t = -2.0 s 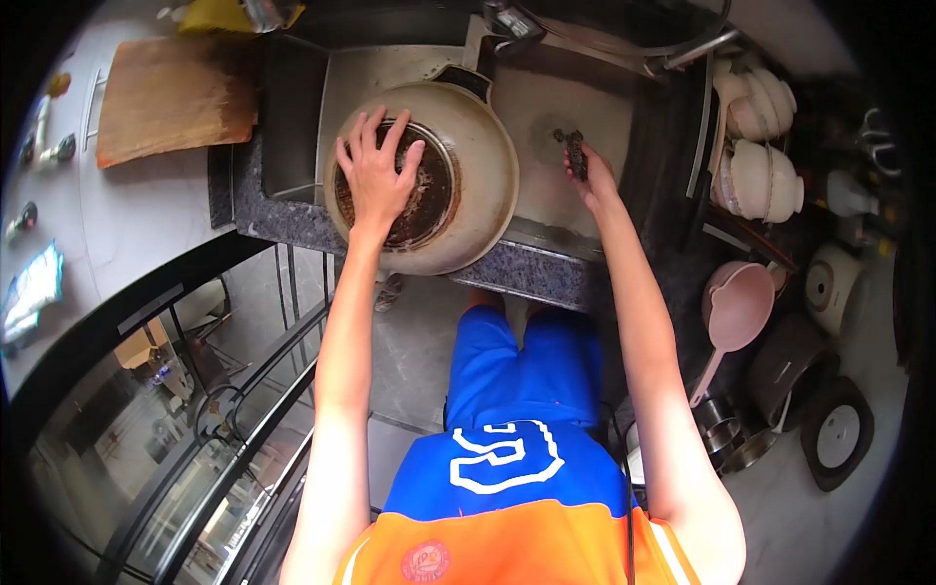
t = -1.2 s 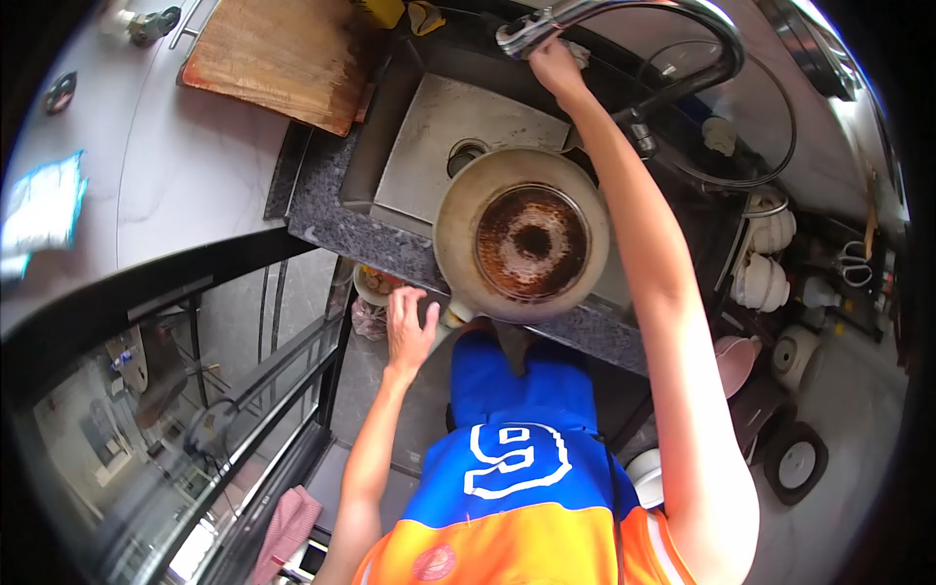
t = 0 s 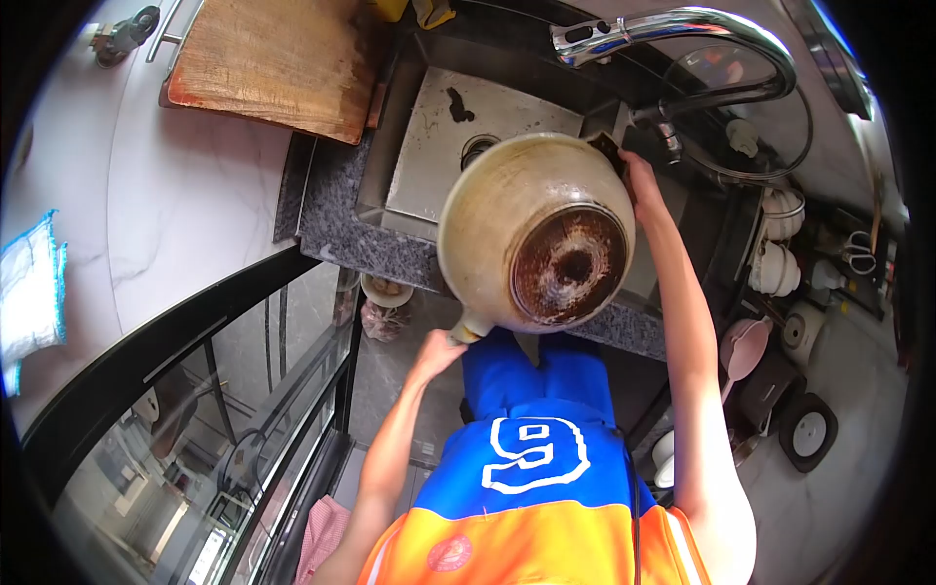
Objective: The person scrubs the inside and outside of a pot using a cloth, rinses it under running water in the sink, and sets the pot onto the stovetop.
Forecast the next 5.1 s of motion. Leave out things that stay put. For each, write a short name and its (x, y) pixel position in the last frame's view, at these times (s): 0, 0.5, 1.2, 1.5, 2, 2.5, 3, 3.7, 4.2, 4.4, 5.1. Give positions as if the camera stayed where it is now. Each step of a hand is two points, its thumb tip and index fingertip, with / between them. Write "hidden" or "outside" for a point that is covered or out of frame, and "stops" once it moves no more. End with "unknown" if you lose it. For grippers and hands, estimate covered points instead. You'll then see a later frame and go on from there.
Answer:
cream pot with long handle: (537, 234) (493, 191) (493, 155) (488, 165) (488, 167) (485, 157) stops
white dishcloth: (583, 43) (583, 43) (583, 43) (583, 43) (567, 44) (563, 128) (636, 232) (542, 138) (518, 86) (521, 113) (551, 154)
left hand: (468, 347)/(461, 345) (355, 294)/(349, 292) (385, 212)/(376, 206) (392, 213)/(376, 207) (389, 219)/(376, 207) (446, 181)/(441, 168) (641, 230)/(644, 214) (563, 129)/(563, 122) (520, 63)/(528, 64) (527, 81)/(531, 85) (532, 195)/(546, 175)
right hand: (620, 153)/(612, 157) (590, 94)/(562, 93) (571, 100)/(568, 108) (565, 122)/(564, 124) (564, 61)/(573, 38) (585, 110)/(565, 113) (652, 241)/(649, 228) (669, 143)/(668, 126) (669, 151)/(669, 124) (660, 138)/(668, 114) (610, 113)/(584, 108)

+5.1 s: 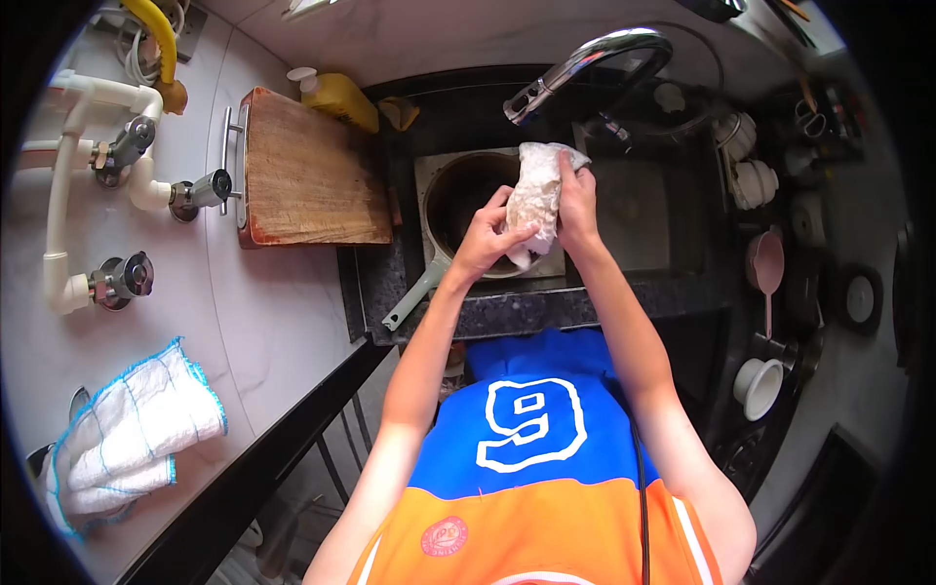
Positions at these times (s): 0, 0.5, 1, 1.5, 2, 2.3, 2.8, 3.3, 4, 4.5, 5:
cream pot with long handle: (480, 212) (480, 212) (480, 212) (480, 212) (480, 212) (480, 212) (480, 212) (486, 219) (495, 229) (501, 223) (538, 244)
white dishcloth: (537, 196) (542, 192) (520, 213) (504, 210) (491, 216) (491, 222) (494, 237) (493, 183) (497, 272) (544, 244) (563, 210)
left hand: (536, 231)/(539, 213) (513, 204)/(529, 204) (517, 201)/(520, 184) (513, 179)/(511, 184) (492, 167)/(490, 196) (475, 175)/(485, 197) (487, 231)/(487, 233) (452, 252)/(432, 233) (432, 290)/(430, 272) (429, 313)/(427, 287) (451, 312)/(455, 285)
right hand: (560, 151)/(543, 156) (585, 187)/(579, 169) (547, 194)/(524, 207) (507, 192)/(493, 211) (490, 230)/(494, 231) (491, 233)/(497, 224) (502, 228)/(492, 233) (489, 185)/(480, 174) (500, 273)/(495, 267) (544, 238)/(537, 226) (578, 218)/(562, 208)

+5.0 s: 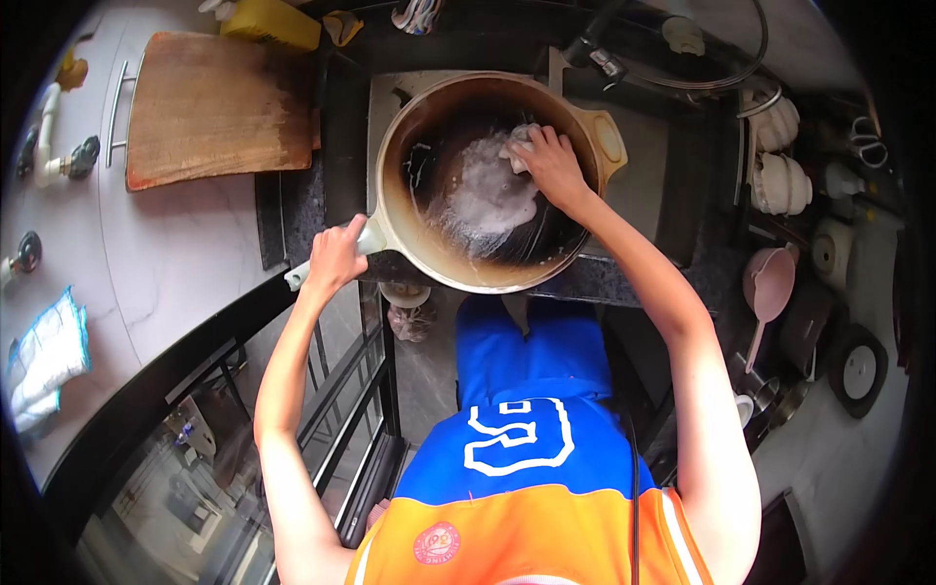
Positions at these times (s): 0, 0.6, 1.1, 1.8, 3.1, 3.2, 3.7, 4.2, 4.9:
white dishcloth: (521, 148) (401, 216) (406, 227) (408, 225) (534, 207) (491, 251) (549, 119) (523, 273) (598, 242)
left hand: (353, 251)/(361, 220) (357, 245)/(364, 217) (361, 244)/(369, 217) (355, 241)/(366, 214) (344, 235)/(354, 208) (344, 235)/(356, 204) (337, 232)/(354, 199) (339, 227)/(351, 199) (333, 235)/(345, 207)
right hand: (530, 160)/(509, 144) (405, 196)/(406, 191) (398, 225)/(410, 215) (415, 233)/(410, 209) (533, 221)/(534, 211) (502, 265)/(491, 257) (544, 142)/(527, 120) (531, 284)/(527, 275) (593, 262)/(599, 225)

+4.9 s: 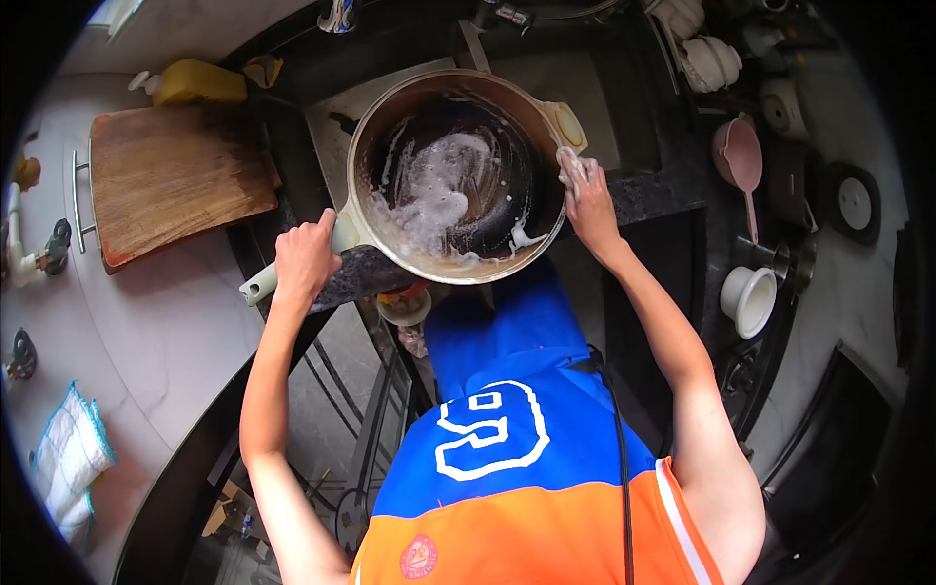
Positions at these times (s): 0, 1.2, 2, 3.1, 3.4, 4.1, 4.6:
cream pot with long handle: (459, 175) (450, 183) (512, 158) (459, 160) (455, 160) (496, 151) (522, 154)
dark steel wool scourer: (342, 121) (342, 121) (342, 121) (342, 121) (332, 130) (583, 52) (616, 86)
white dishcloth: (570, 167) (554, 102) (624, 108) (363, 118) (371, 110) stops
left hand: (322, 254)/(325, 223) (338, 283)/(335, 256) (430, 224)/(395, 193) (404, 175)/(395, 174) (410, 184)/(406, 177) (404, 174)/(399, 171) (549, 86)/(540, 56)
right hand: (573, 189)/(565, 152) (541, 115)/(547, 83) (609, 102)/(606, 83) (354, 114)/(355, 112) (335, 125)/(329, 116) (578, 58)/(588, 51) (612, 84)/(611, 82)

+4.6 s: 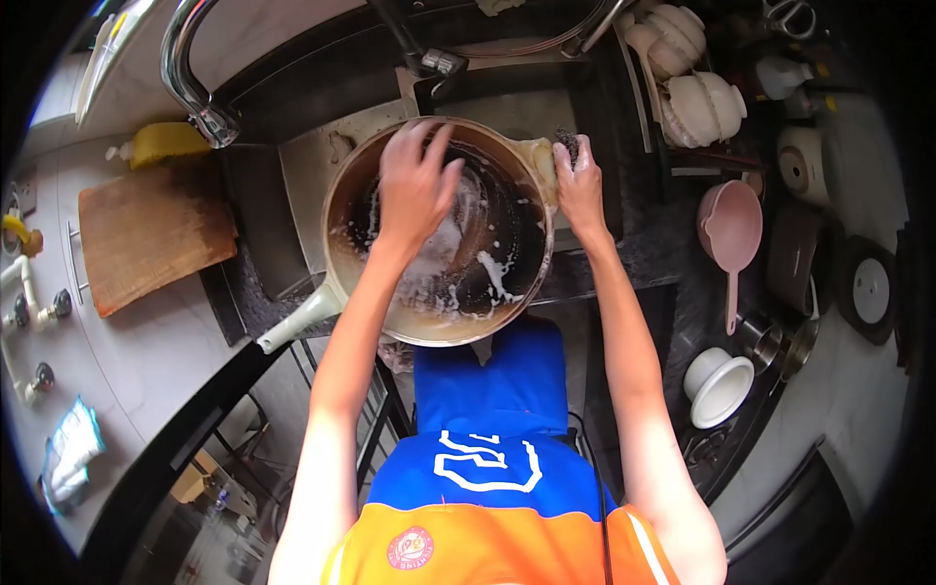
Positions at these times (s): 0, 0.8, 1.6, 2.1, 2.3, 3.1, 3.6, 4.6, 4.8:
cream pot with long handle: (437, 233) (442, 215) (434, 217) (430, 218) (428, 219) (308, 215) (335, 211) (336, 218) (343, 219)
dark steel wool scourer: (567, 146) (582, 146) (601, 158) (575, 167) (577, 168) (397, 125) (408, 132) (228, 115) (264, 121)
chrome gooseneck faucet: (180, 44) (180, 44) (180, 44) (180, 44) (180, 44) (180, 44) (180, 44) (258, 5) outside
left hand: (458, 164)/(447, 127) (515, 204)/(514, 172) (505, 206)/(503, 173) (479, 198)/(475, 164) (359, 197)/(337, 169) (258, 262)/(254, 273) (285, 254)/(281, 260) (361, 203)/(348, 176) (371, 197)/(353, 171)
right hand: (557, 147)/(562, 141) (575, 147)/(576, 147) (597, 158)/(585, 158) (545, 175)/(562, 157) (544, 175)/(559, 164) (374, 139)/(385, 115) (392, 143)/(405, 125) (205, 149)/(205, 134) (203, 123)/(206, 111)

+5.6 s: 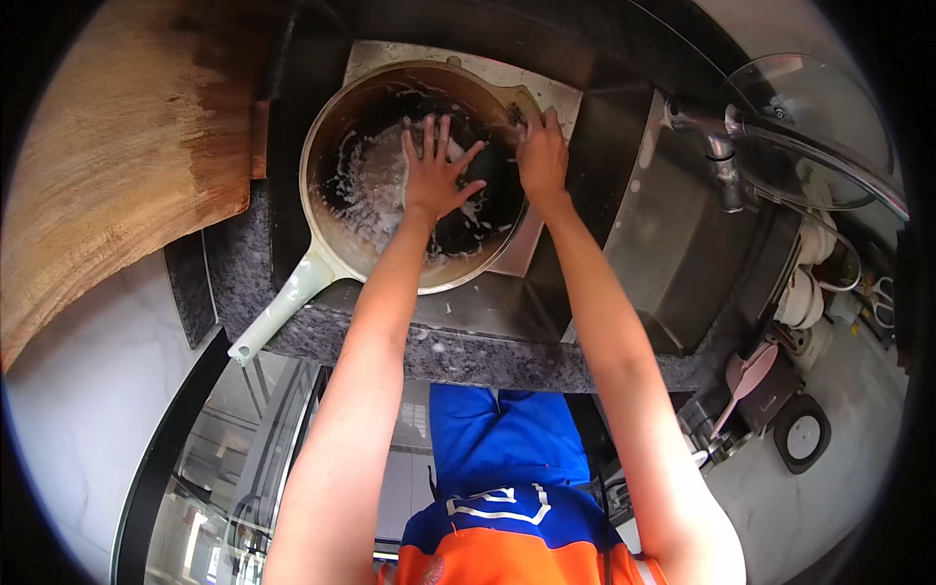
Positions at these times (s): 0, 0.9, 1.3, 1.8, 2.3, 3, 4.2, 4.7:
dark steel wool scourer: (516, 117) (505, 92) (522, 124) (634, 201) (596, 147) (533, 157) (505, 108) (517, 89)
right hand: (527, 138)/(528, 120) (512, 99)/(514, 94) (522, 133)/(525, 128) (635, 204)/(639, 191) (598, 159)/(602, 142) (527, 163)/(529, 151) (508, 115)/(509, 107) (525, 100)/(523, 95)

